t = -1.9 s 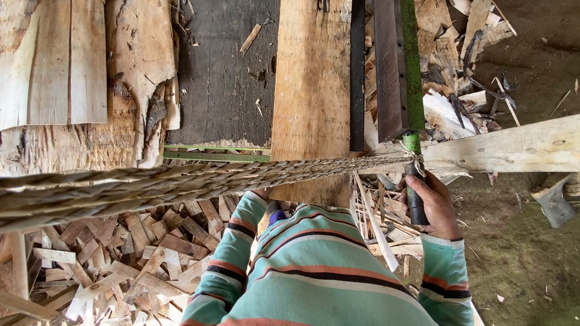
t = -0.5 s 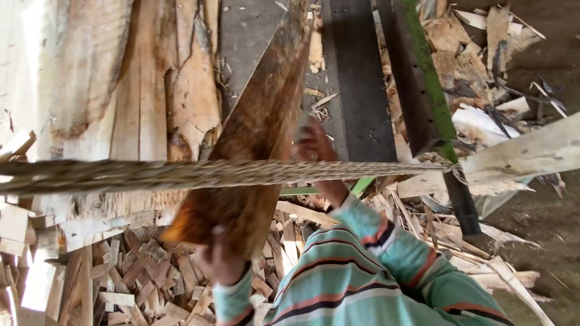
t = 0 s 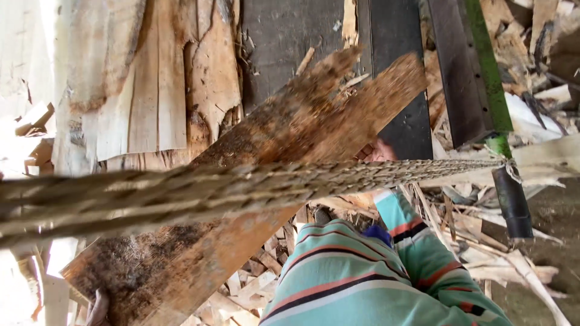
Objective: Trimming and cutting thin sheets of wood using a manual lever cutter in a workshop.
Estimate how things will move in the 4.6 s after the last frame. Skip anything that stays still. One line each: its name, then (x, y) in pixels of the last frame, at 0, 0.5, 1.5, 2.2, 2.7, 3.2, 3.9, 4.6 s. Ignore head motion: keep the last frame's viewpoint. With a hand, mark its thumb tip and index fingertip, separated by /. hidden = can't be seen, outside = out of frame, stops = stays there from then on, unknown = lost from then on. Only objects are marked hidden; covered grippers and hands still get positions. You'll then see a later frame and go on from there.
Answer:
narrow bark-stained wood sheet: (245, 195) (291, 174) (386, 156) (396, 149) (396, 142) (396, 142) (357, 123) (361, 147)
green cutter lever with blade: (473, 77) (473, 77) (473, 77) (511, 88) (491, 86) (576, 84) outside (388, 79)
right hand: (377, 135)/(359, 144) (406, 194)/(403, 184) (458, 198)/(457, 197) (489, 194)/(490, 200) (481, 195)/(496, 192) outside/(579, 200) (513, 187)/(518, 194) (494, 217)/(502, 221)

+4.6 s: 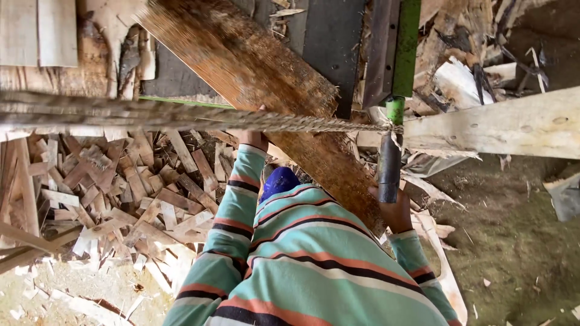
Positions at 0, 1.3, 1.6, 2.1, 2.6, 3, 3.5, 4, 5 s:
narrow bark-stained wood sheet: (272, 104) (51, 60) outside hidden hidden hidden hidden hidden hidden
left hand: (260, 111)/(262, 110) outside outside (136, 173)/(132, 166) (206, 141)/(205, 129) (210, 143)/(214, 134) (112, 56)/(127, 49) (102, 2)/outside outside/(125, 1)

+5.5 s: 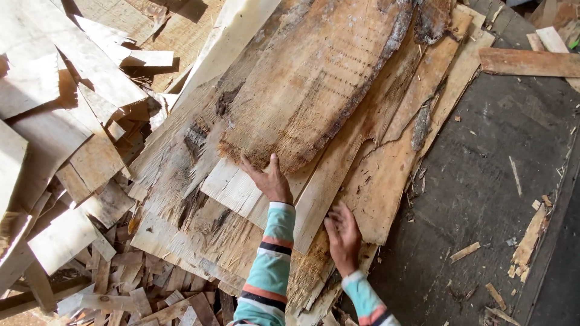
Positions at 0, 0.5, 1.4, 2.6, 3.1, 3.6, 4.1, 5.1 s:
wide tan wood sheet: (317, 77) (298, 64) outside outside outside outside outside outside
left hand: (276, 152)/(241, 151) (243, 155)/(227, 155) outside outside outside outside outside outside
right hand: (330, 218)/(343, 203) (302, 137)/(315, 137) outside outside outside outside outside outside

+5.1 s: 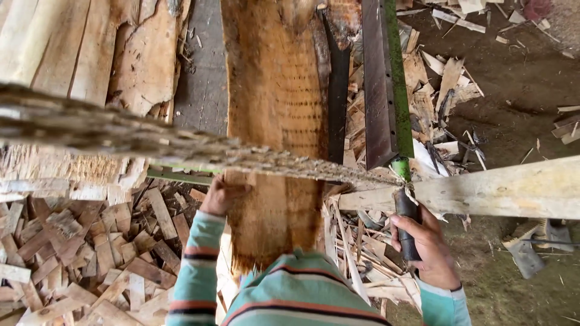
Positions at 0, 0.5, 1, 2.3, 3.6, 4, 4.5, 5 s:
wide tan wood sheet: (276, 113) (295, 116) (296, 111) (302, 90) (302, 96) (300, 93) (304, 101) (303, 88)
green cutter lever with blade: (388, 91) (380, 86) (376, 77) (362, 99) (367, 99) (367, 99) (384, 99) (380, 93)
left hand: (245, 191)/(244, 185) (258, 188)/(262, 175) (254, 174)/(255, 157) (262, 126)/(256, 114) (277, 176)/(283, 169) (247, 165)/(263, 161) (269, 173)/(273, 170) (265, 145)/(274, 143)
right hand: (395, 218)/(394, 205) (400, 215)/(398, 203) (391, 214)/(391, 204) (344, 219)/(354, 206) (305, 190)/(313, 188) (252, 225)/(259, 193) (389, 213)/(399, 204) (384, 214)/(394, 203)

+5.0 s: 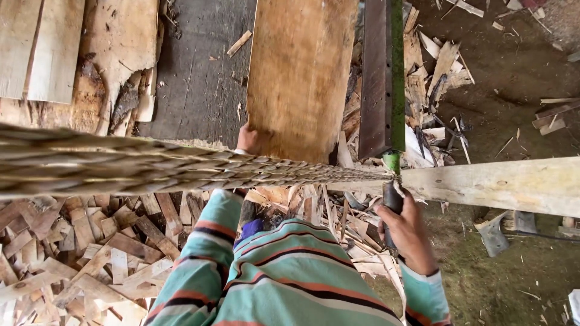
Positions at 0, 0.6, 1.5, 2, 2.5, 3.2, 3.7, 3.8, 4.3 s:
wide tan wood sheet: (301, 68) (305, 62) (310, 64) (313, 53) (234, 39) (207, 51) (210, 46) (213, 50) (207, 56)
green cutter lever with blade: (384, 81) (375, 76) (370, 89) (384, 74) (389, 93) (391, 96) (383, 102) (391, 104) (377, 101)
left hand: (257, 126)/(267, 125) (272, 132)/(269, 126) (250, 116)/(257, 124) (270, 98)/(269, 98) (263, 112)/(261, 111) (265, 107)/(268, 115) (254, 107)/(250, 104) (251, 103)/(244, 103) (257, 116)/(245, 117)
right hand: (375, 207)/(386, 196) (365, 206)/(377, 192) (348, 208)/(356, 199) (365, 209)/(371, 204) (370, 205)/(376, 196) (377, 203)/(387, 194) (369, 206)/(384, 197) (376, 201)/(390, 194) (361, 208)/(379, 197)

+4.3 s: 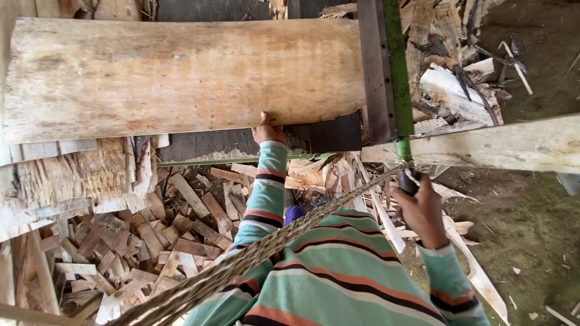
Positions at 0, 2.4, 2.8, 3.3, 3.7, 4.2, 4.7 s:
wide tan wood sheet: (186, 77) (184, 89) (184, 89) (163, 105) (131, 149) (67, 197) (64, 190)
green cutter lever with blade: (385, 68) (398, 64) (374, 57) (396, 46) (381, 59) stops
small thin wood offcut: hidden hidden hidden (333, 17) (333, 17) (304, 116) hidden
left hand: (263, 112)/(252, 115) (404, 218)/(426, 198) (399, 222)/(407, 183) (254, 121)/(252, 127) (211, 182)/(207, 178) (170, 200)/(167, 196) (157, 196)/(162, 196)
right hand: (391, 189)/(409, 172) (412, 193)/(421, 184) (393, 204)/(395, 187) (409, 199)/(418, 200) (344, 203)/(352, 188) (291, 158)/(288, 148) (340, 163)/(338, 161)

